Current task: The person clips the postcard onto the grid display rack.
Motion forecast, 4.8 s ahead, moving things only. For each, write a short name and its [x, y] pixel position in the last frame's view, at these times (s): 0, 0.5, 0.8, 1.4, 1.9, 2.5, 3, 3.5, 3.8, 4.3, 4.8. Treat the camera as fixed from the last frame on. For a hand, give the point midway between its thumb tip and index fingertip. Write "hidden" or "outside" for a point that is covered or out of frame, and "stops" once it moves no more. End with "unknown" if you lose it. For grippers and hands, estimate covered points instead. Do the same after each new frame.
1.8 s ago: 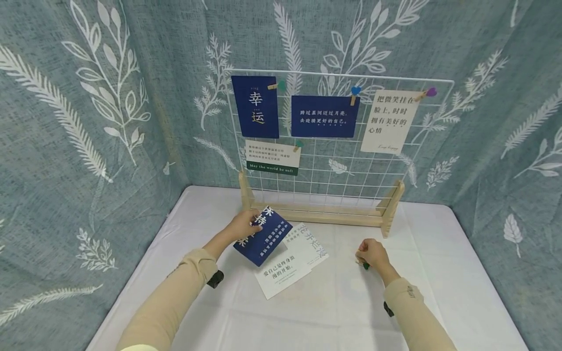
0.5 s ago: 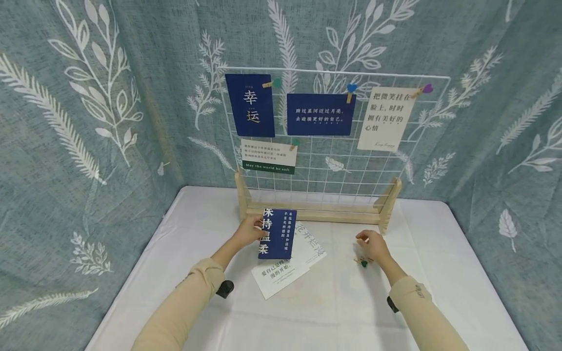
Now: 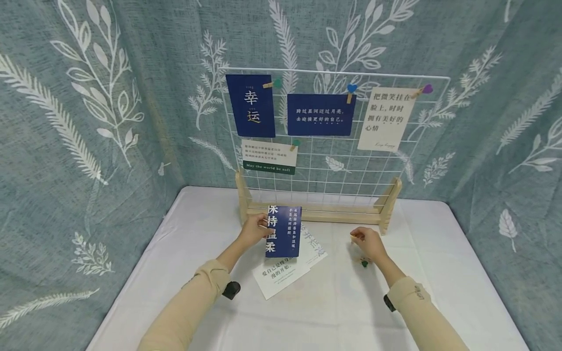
navy postcard with large white characters: [284, 231] [291, 225] [296, 219] [303, 204] [310, 196] [317, 184] [323, 177] [330, 173] stops
wooden clip with yellow heart: [354, 240] [349, 233] [348, 226] [350, 205] [354, 190] [357, 168] [360, 160] [361, 157] [360, 154] [358, 153] [355, 154]
left hand: [263, 225] [269, 219] [274, 214] [281, 200] [287, 192] [293, 180] [299, 172] [304, 168] stops
right hand: [339, 234] [337, 228] [337, 221] [336, 202] [341, 189] [348, 167] [350, 159] [350, 156] [349, 153] stops

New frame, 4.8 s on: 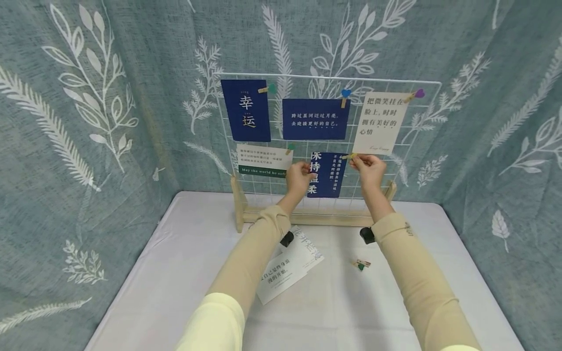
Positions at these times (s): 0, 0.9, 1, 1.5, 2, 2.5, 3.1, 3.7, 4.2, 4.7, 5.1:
left hand: [303, 170] [301, 169] [302, 168] [302, 167] [300, 168] [295, 173] [282, 193] [273, 214] [259, 244] [252, 267] [253, 272]
right hand: [341, 156] [342, 157] [343, 158] [350, 161] [353, 166] [355, 178] [352, 201] [348, 224] [347, 243] [353, 254] [353, 254]

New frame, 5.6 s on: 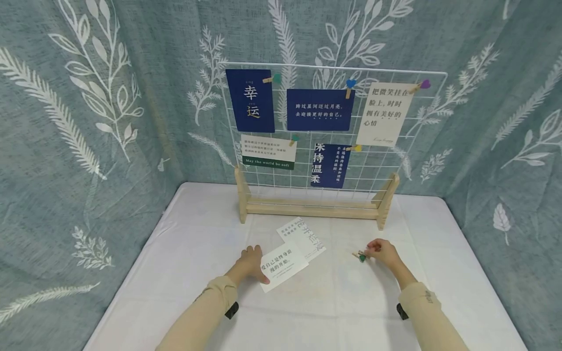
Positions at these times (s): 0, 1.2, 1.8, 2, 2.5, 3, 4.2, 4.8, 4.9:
white landscape postcard with dark text: [281, 266] [280, 266] [282, 266] [281, 264] [279, 265] [278, 261] [269, 254] [269, 238] [270, 235]
wooden clip with red heart: [365, 253] [366, 254] [367, 254] [367, 255] [367, 255] [367, 258] [361, 239] [345, 226] [342, 224]
left hand: [254, 264] [256, 263] [253, 264] [256, 262] [254, 261] [252, 256] [244, 251] [243, 239] [244, 237]
right hand: [354, 247] [358, 249] [357, 250] [357, 250] [354, 251] [356, 257] [349, 239] [333, 225] [331, 222]

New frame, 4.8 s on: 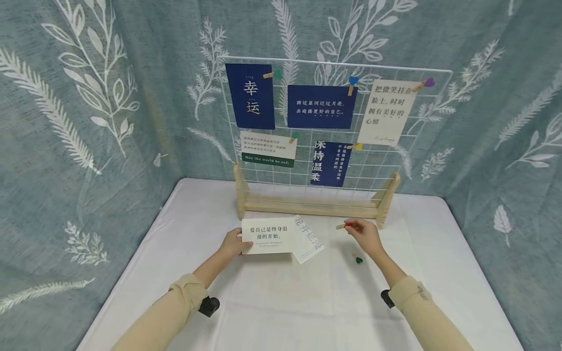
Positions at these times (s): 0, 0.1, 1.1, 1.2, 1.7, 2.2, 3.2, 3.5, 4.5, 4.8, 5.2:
white landscape postcard with dark text: [268, 236] [268, 233] [274, 211] [276, 210] [274, 196] [278, 188] [278, 186] stops
wooden clip with red heart: [344, 225] [342, 223] [319, 195] [317, 195] [307, 185] [306, 175] [299, 174] stops
left hand: [242, 237] [242, 235] [250, 212] [251, 211] [249, 195] [251, 190] [250, 188] [251, 188] [245, 190] [244, 197] [257, 209]
right hand: [332, 223] [331, 221] [309, 194] [306, 193] [298, 184] [294, 176] [290, 171] [290, 173] [291, 175] [293, 184] [297, 202]

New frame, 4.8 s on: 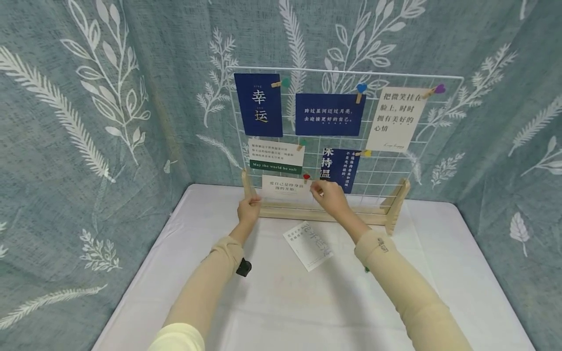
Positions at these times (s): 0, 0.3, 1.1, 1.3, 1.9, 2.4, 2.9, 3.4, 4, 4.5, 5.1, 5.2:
white portrait postcard with pale blue characters: [308, 246] [308, 246] [308, 246] [308, 246] [308, 247] [308, 249] [307, 249] [302, 247] [303, 246] [302, 245] [308, 237] [307, 233]
left hand: [251, 200] [265, 212] [278, 238] [277, 238] [279, 241] [281, 243] [281, 241] [278, 238] [278, 235] [277, 231] [284, 231] [283, 230]
right hand: [300, 189] [305, 206] [339, 238] [346, 243] [358, 251] [363, 255] [364, 254] [363, 254] [364, 250] [363, 250] [360, 253] [358, 255]

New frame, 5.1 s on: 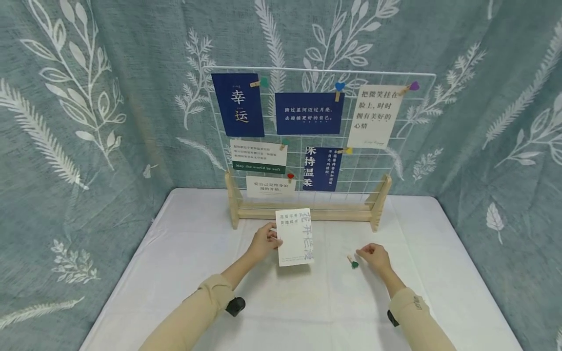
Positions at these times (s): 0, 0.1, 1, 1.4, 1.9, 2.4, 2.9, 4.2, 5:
white portrait postcard with pale blue characters: [294, 237] [293, 233] [298, 226] [310, 228] [319, 227] [325, 226] [331, 218] [350, 201] [359, 190]
wooden clip with dark green heart: [353, 262] [353, 262] [352, 259] [355, 255] [362, 252] [367, 242] [373, 230] [390, 191] [387, 165]
left hand: [270, 233] [270, 231] [274, 225] [284, 228] [293, 228] [300, 226] [305, 222] [322, 204] [332, 194]
right hand: [346, 250] [345, 252] [342, 259] [347, 255] [350, 249] [355, 239] [361, 228] [377, 190] [375, 165]

